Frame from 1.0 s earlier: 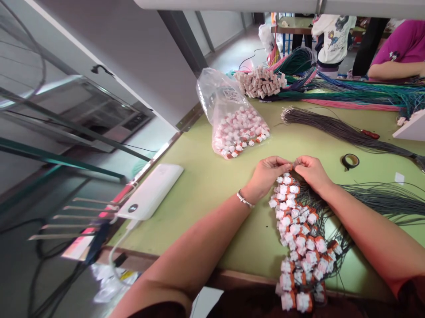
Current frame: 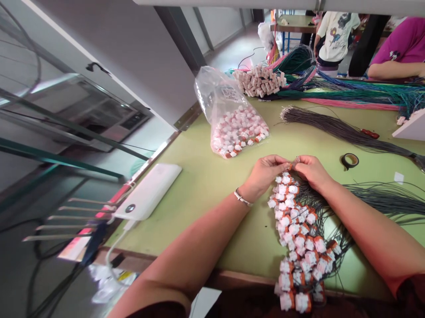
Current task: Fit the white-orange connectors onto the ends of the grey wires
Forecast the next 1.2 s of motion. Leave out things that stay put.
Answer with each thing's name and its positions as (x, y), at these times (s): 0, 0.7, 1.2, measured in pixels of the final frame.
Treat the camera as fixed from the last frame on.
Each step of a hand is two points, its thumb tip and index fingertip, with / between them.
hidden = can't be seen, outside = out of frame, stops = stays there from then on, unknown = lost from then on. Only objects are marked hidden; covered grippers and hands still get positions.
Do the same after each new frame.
thin grey wire: (294, 165) (301, 151) (298, 158)
left hand: (293, 165)/(288, 166) (255, 143)/(258, 140) (280, 151)/(280, 147)
right hand: (294, 168)/(296, 169) (300, 157)/(300, 154) (299, 160)/(296, 162)

